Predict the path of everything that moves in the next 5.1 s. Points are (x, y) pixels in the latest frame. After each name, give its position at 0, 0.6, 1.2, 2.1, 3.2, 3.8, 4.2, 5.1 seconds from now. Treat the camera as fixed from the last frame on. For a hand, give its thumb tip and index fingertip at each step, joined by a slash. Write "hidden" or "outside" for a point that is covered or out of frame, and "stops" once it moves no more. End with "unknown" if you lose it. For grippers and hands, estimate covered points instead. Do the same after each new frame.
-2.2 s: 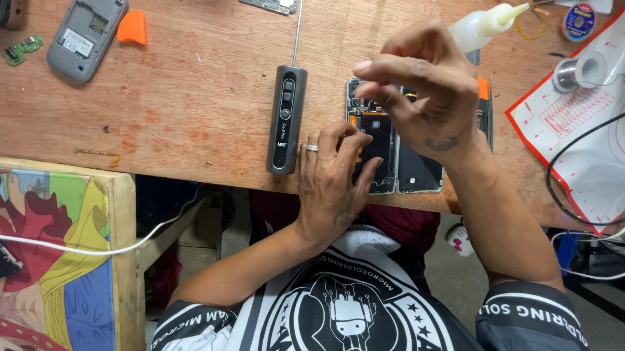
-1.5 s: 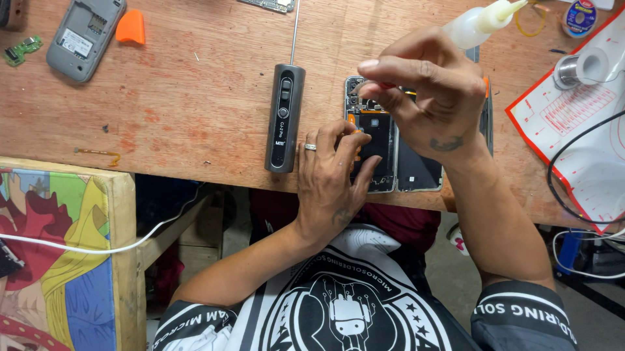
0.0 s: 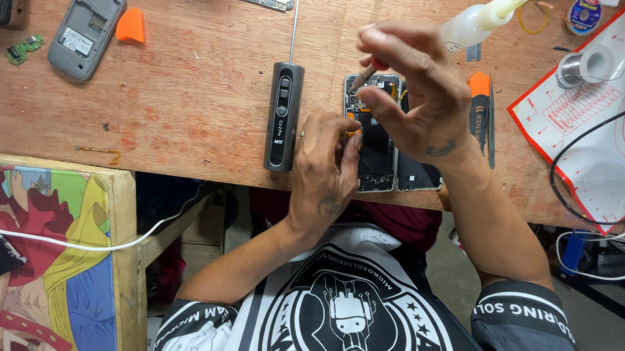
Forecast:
red-capped precision screwdriver: (371, 70) (390, 72) (486, 90) (437, 76) (433, 79) (428, 82) (432, 76) (428, 83)
left hand: (356, 137)/(356, 127) (339, 109)/(338, 92) (411, 130)/(412, 123) (371, 136)/(362, 112) (373, 134)/(364, 113) (373, 132)/(355, 102) (373, 131)/(354, 100) (373, 130)/(345, 84)
right hand: (361, 92)/(371, 43) (386, 78)/(404, 42) (483, 94)/(533, 57) (430, 77)/(458, 49) (418, 88)/(448, 55) (423, 81)/(446, 49) (441, 83)/(457, 49) (425, 81)/(446, 51)

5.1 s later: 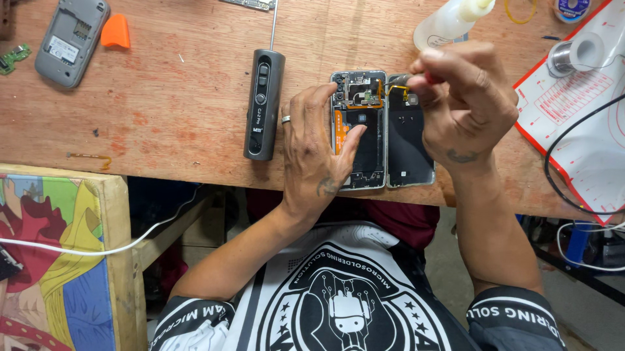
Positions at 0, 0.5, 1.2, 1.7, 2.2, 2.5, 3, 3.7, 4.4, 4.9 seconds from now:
red-capped precision screwdriver: (412, 79) (416, 72) (415, 77) (432, 71) (428, 69) (418, 74) (419, 76) (416, 82) (419, 73) (446, 71)
left hand: (362, 127)/(331, 83) (360, 127)/(330, 83) (358, 126)/(331, 83) (362, 104)/(353, 84) (374, 102)/(374, 77) (373, 102)/(371, 75) (372, 103)/(369, 76) (373, 103)/(370, 77) (373, 105)/(370, 76) (385, 84)/(383, 83)
right hand: (409, 76)/(428, 46) (407, 87)/(434, 45) (402, 86)/(430, 49) (432, 72)/(467, 35) (424, 71)/(451, 39) (418, 75)/(441, 47) (418, 77)/(442, 50) (407, 83)/(432, 59) (410, 76)/(444, 37) (443, 74)/(491, 41)

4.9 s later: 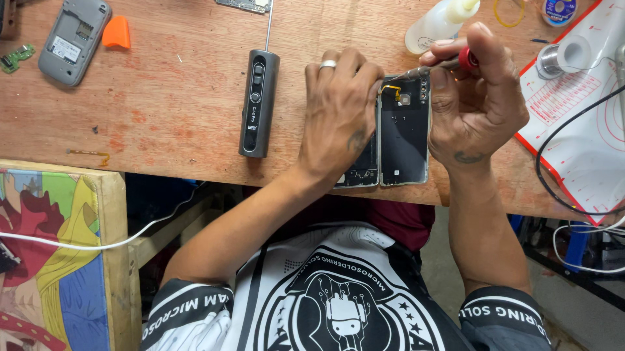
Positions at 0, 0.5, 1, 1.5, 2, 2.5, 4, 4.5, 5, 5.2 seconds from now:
red-capped precision screwdriver: (436, 66) (448, 73) (457, 74) (481, 68) (478, 67) (449, 70) (409, 70) (414, 67) (421, 60) (415, 63)
left hand: (378, 82)/(377, 81) (377, 83)/(378, 85) (363, 84)/(376, 72) (391, 120)/(402, 111) (409, 126)/(405, 119) (388, 132)/(359, 66) (384, 135)/(360, 77) stops
right hand: (433, 70)/(476, 36) (446, 74)/(492, 39) (452, 74)/(504, 38) (491, 63)/(552, 35) (481, 65)/(538, 34) (447, 73)/(497, 35) (384, 82)/(413, 46) (398, 69)/(425, 33) (401, 75)/(438, 26) (410, 64)/(436, 19)

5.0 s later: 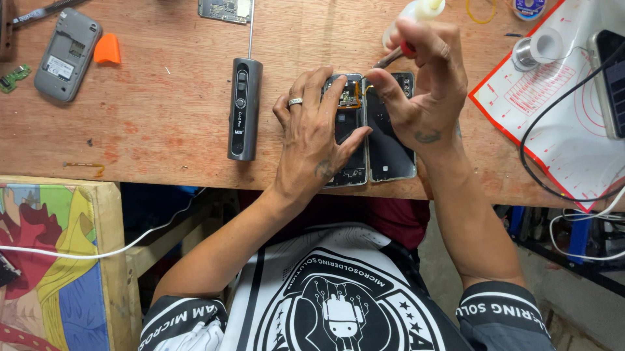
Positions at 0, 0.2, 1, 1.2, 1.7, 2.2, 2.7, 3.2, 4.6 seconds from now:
red-capped precision screwdriver: (393, 57) (386, 59) (399, 60) (413, 65) (455, 64) (403, 61) (370, 61) (362, 59) (353, 55)
left hand: (367, 135)/(342, 79) (367, 134)/(339, 79) (370, 133)/(339, 79) (363, 103)/(351, 75) (392, 116)/(392, 109) (365, 145)/(361, 121) stops
right hand: (376, 71)/(404, 23) (383, 61)/(402, 16) (390, 64)/(422, 23) (404, 66)/(447, 21) (452, 59)/(511, 15) (399, 63)/(433, 25) (364, 63)/(380, 30) (357, 56)/(372, 24) (362, 67)/(362, 20)

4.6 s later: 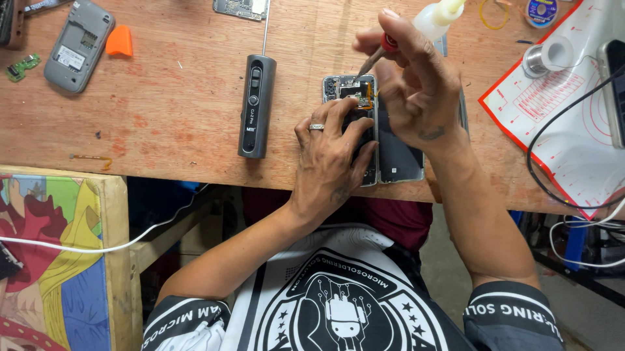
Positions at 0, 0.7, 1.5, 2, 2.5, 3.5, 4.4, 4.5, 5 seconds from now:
red-capped precision screwdriver: (376, 57) (386, 59) (420, 61) (480, 85) (398, 66) hidden (363, 71) (359, 65) (370, 68)
left hand: (374, 147)/(370, 122) (375, 146)/(371, 122) (366, 111)/(356, 93) (409, 126)/(410, 117) (370, 150)/(365, 131) stops
right hand: (384, 69)/(388, 22) (367, 67)/(387, 28) (411, 64)/(453, 21) (473, 83)/(530, 51) (389, 72)/(417, 31) (345, 69)/(359, 42) (343, 76)/(349, 51) (339, 81)/(350, 51) (348, 74)/(359, 44)

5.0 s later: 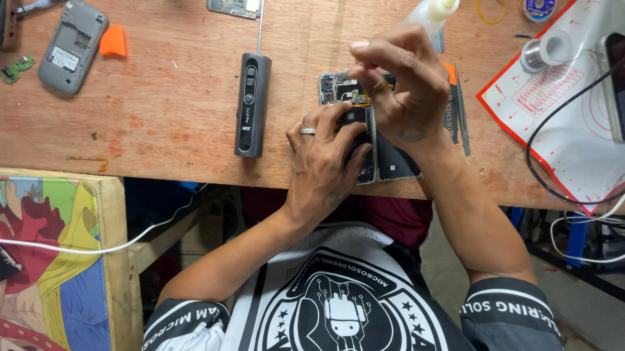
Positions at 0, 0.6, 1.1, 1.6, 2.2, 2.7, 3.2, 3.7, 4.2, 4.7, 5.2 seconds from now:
red-capped precision screwdriver: (367, 66) (360, 81) (359, 65) (363, 65) (413, 72) (468, 102) (472, 103) (420, 73) (354, 62) (352, 62) (346, 62)
left hand: (368, 149)/(363, 126) (367, 148)/(361, 127) (367, 148)/(362, 127) (367, 147)/(362, 126) (358, 124)/(351, 111) (405, 125)/(401, 122) (398, 135)/(399, 120) (372, 154)/(371, 138) (372, 153)/(371, 134) stops
right hand: (345, 73)/(356, 42) (341, 81)/(349, 60) (361, 76)/(363, 40) (345, 75)/(360, 40) (401, 76)/(442, 31) (458, 104)/(515, 70) (461, 104)/(526, 62) (412, 80)/(465, 44) (346, 67)/(361, 33) (345, 67)/(358, 32) (329, 65)/(345, 31)

